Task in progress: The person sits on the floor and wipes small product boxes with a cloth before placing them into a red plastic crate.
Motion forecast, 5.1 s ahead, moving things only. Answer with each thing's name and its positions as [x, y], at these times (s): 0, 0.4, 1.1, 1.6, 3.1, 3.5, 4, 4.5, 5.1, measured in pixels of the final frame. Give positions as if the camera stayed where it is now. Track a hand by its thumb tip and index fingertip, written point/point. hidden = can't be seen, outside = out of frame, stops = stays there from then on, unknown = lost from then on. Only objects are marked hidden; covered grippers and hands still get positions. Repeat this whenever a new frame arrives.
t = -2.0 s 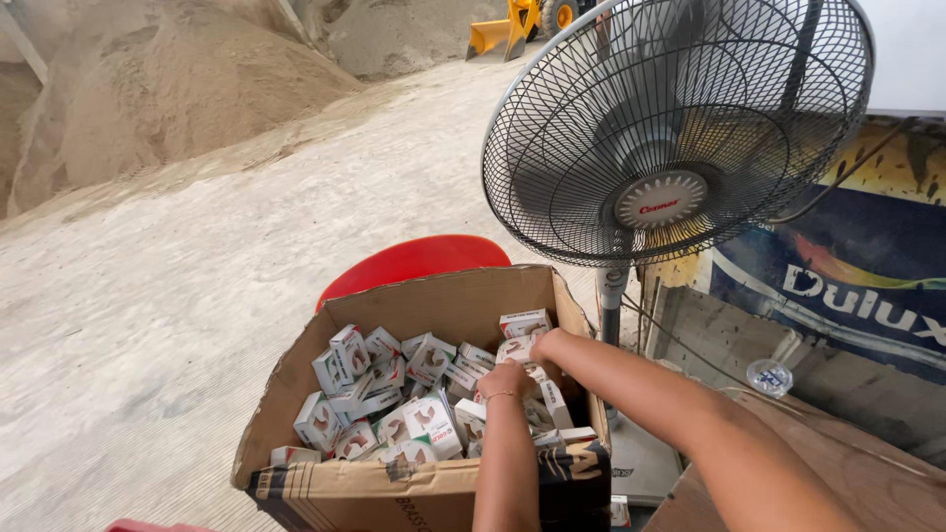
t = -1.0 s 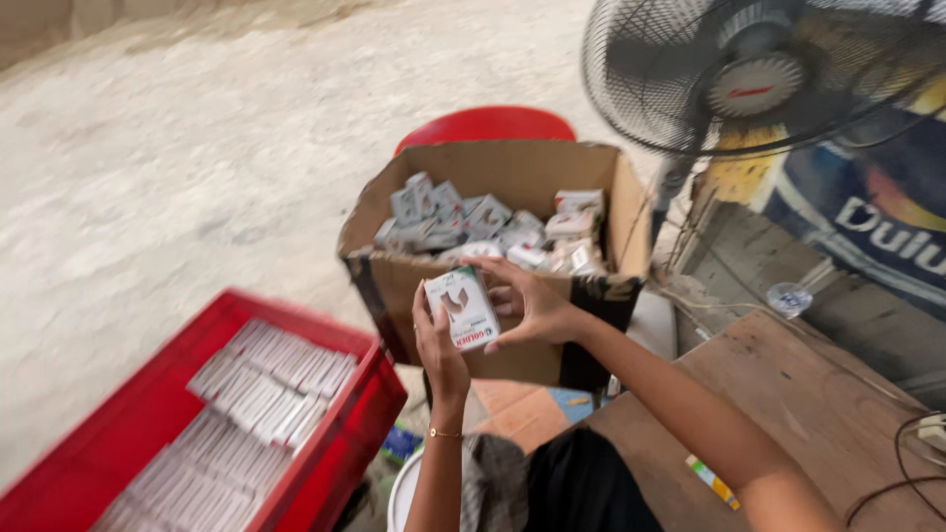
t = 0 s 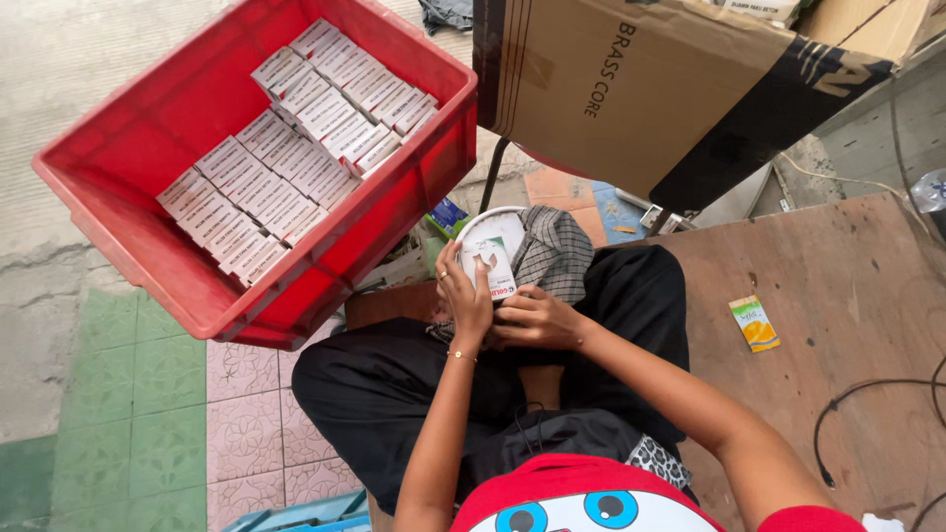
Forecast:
small white product box: [489, 267] [487, 263] [487, 263] [464, 282] [469, 283] [471, 279] [460, 283] [389, 287] [420, 261]
grey checked cloth: [551, 259] [543, 262] [496, 274] [500, 250] [508, 256] [510, 252] [508, 253] [486, 285] [495, 294]
left hand: [479, 263]/[458, 243] [469, 278]/[454, 278] [443, 314]/[427, 319] [489, 314]/[434, 257] [495, 318]/[450, 252] [495, 316]/[449, 250] [485, 313]/[438, 254] [393, 332]/[368, 264] [449, 284]/[387, 242]
right hand: [496, 343]/[497, 329] [545, 257]/[526, 257] [478, 297]/[500, 294] [492, 282]/[470, 283] [482, 317]/[459, 285] [476, 319]/[453, 284] [498, 293]/[491, 286] [442, 286]/[441, 276] [501, 210]/[510, 201]

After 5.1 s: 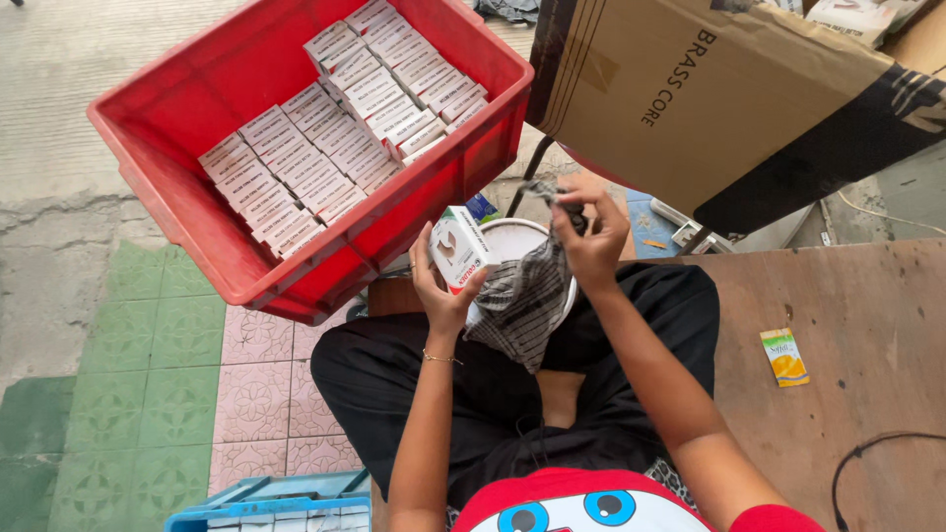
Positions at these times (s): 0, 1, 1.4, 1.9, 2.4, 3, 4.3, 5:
small white product box: [460, 248] [509, 262] stops
left hand: [489, 276]/[429, 225] [518, 303]/[493, 231] [520, 297]/[492, 230] [519, 295]/[491, 232] [515, 296]/[490, 232] [520, 298]/[485, 228] [510, 292]/[486, 230] [520, 299]/[486, 227]
right hand: [552, 206]/[563, 197] [505, 304]/[492, 263] [505, 322]/[490, 275] [497, 308]/[491, 259] [504, 342]/[502, 288] [481, 305]/[490, 249] [473, 317]/[485, 257] [480, 310]/[484, 255]

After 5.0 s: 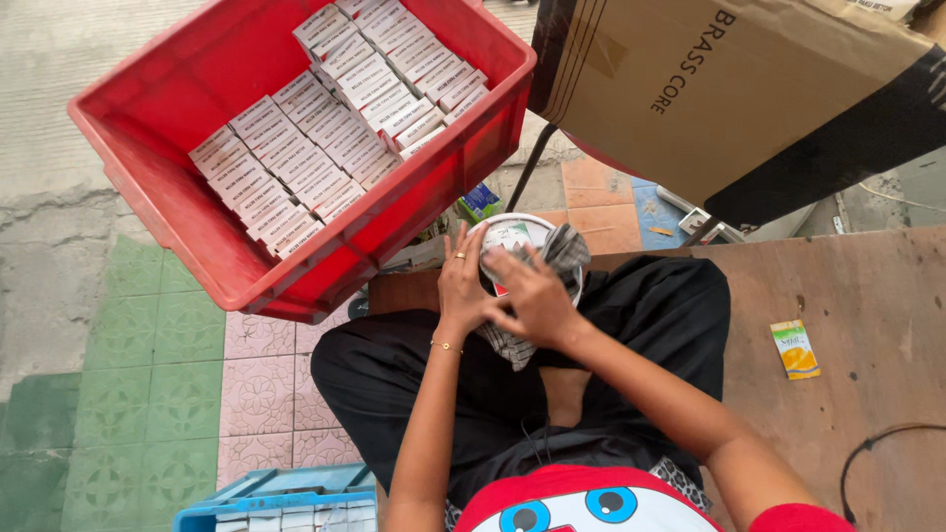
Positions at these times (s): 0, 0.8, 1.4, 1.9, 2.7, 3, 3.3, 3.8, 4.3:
grey checked cloth: [541, 287] [540, 291] [538, 296] [538, 288] [536, 295] [539, 287] [537, 291] [539, 297] [542, 310]
left hand: [523, 299]/[487, 224] [521, 298]/[487, 225] [527, 302]/[488, 227] [523, 297]/[487, 225] [520, 292]/[488, 226] [522, 297]/[488, 227] [524, 304]/[488, 226] [528, 302]/[490, 229] [549, 295]/[511, 200]
right hand: [482, 312]/[485, 255] [484, 306]/[493, 242] [499, 303]/[507, 244] [481, 307]/[485, 255] [501, 279]/[508, 231] [477, 307]/[484, 244] [507, 303]/[499, 272] [513, 297]/[512, 269] [550, 252]/[553, 237]

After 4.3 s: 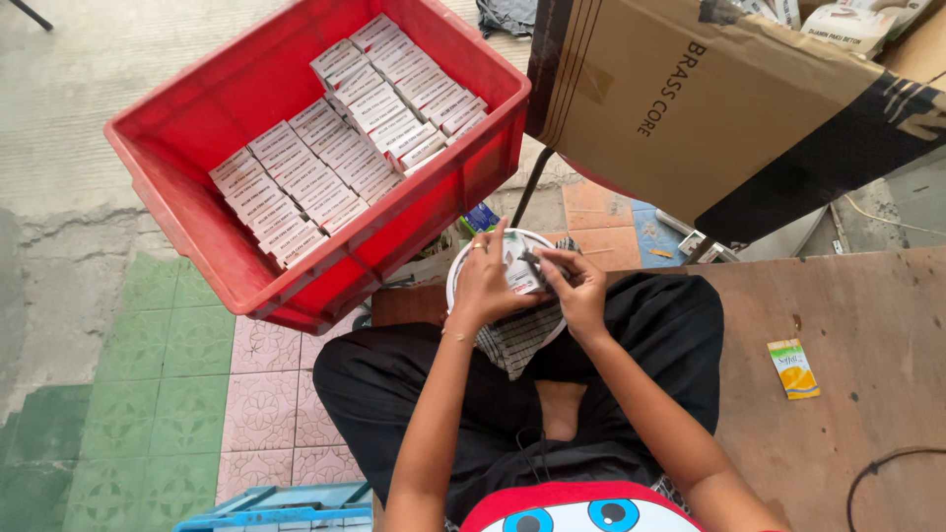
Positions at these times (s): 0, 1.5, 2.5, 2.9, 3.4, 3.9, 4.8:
small white product box: [517, 266] [498, 272] [498, 283] [495, 285] [496, 285] [492, 272] [501, 272]
grey checked cloth: [532, 318] [519, 303] [522, 305] [520, 308] [519, 311] [519, 303] [531, 296]
left hand: [539, 304]/[503, 215] [522, 319]/[497, 240] [525, 320]/[496, 241] [519, 319]/[494, 243] [522, 319]/[495, 242] [518, 322]/[493, 244] [515, 318]/[475, 245]
right hand: [540, 263]/[543, 249] [510, 332]/[485, 301] [521, 298]/[489, 265] [511, 309]/[485, 269] [519, 281]/[485, 264] [513, 333]/[486, 304] [501, 350]/[488, 297]

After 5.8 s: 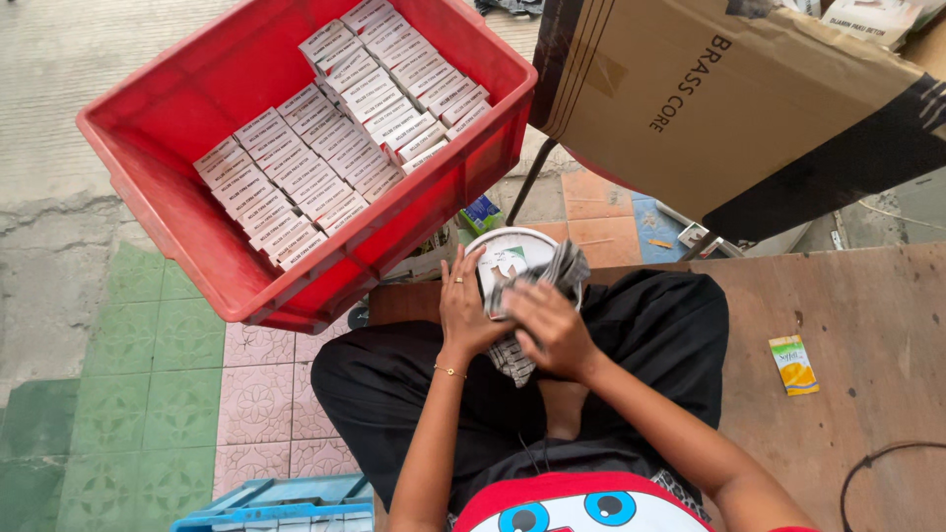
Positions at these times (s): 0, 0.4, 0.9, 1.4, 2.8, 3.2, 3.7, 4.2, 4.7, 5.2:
right hand: [513, 336]/[502, 304] [500, 292]/[503, 255] [478, 330]/[478, 287] [507, 311]/[507, 271] [485, 325]/[481, 289] [499, 354]/[490, 317] [481, 316]/[479, 283] [508, 316]/[496, 289] [482, 310]/[482, 277] [515, 323]/[505, 311]

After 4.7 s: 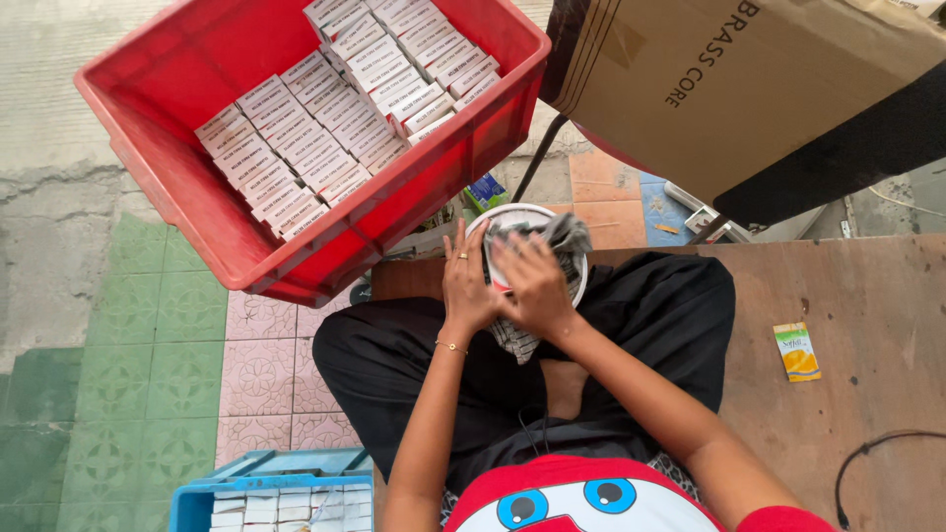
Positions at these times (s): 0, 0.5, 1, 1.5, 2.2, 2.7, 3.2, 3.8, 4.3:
small white product box: [508, 259] [512, 258] [531, 253] [506, 262] [506, 264] [512, 273] [510, 264] stops
grey checked cloth: [541, 272] [543, 286] [547, 295] [534, 280] [531, 287] [543, 286] [535, 284] [549, 277] [553, 270]
left hand: [523, 291]/[487, 225] [521, 298]/[489, 228] [558, 298]/[530, 204] [528, 306]/[507, 228] [529, 315]/[507, 228] [532, 309]/[509, 232] [539, 316]/[516, 228] [536, 303]/[502, 220] [526, 309]/[486, 223]
right hand: [487, 287]/[487, 253] [520, 300]/[511, 288] [574, 252]/[567, 245] [526, 332]/[487, 284] [528, 328]/[492, 301] [538, 297]/[508, 254] [528, 320]/[492, 299] [526, 300]/[523, 246] [499, 320]/[497, 255]

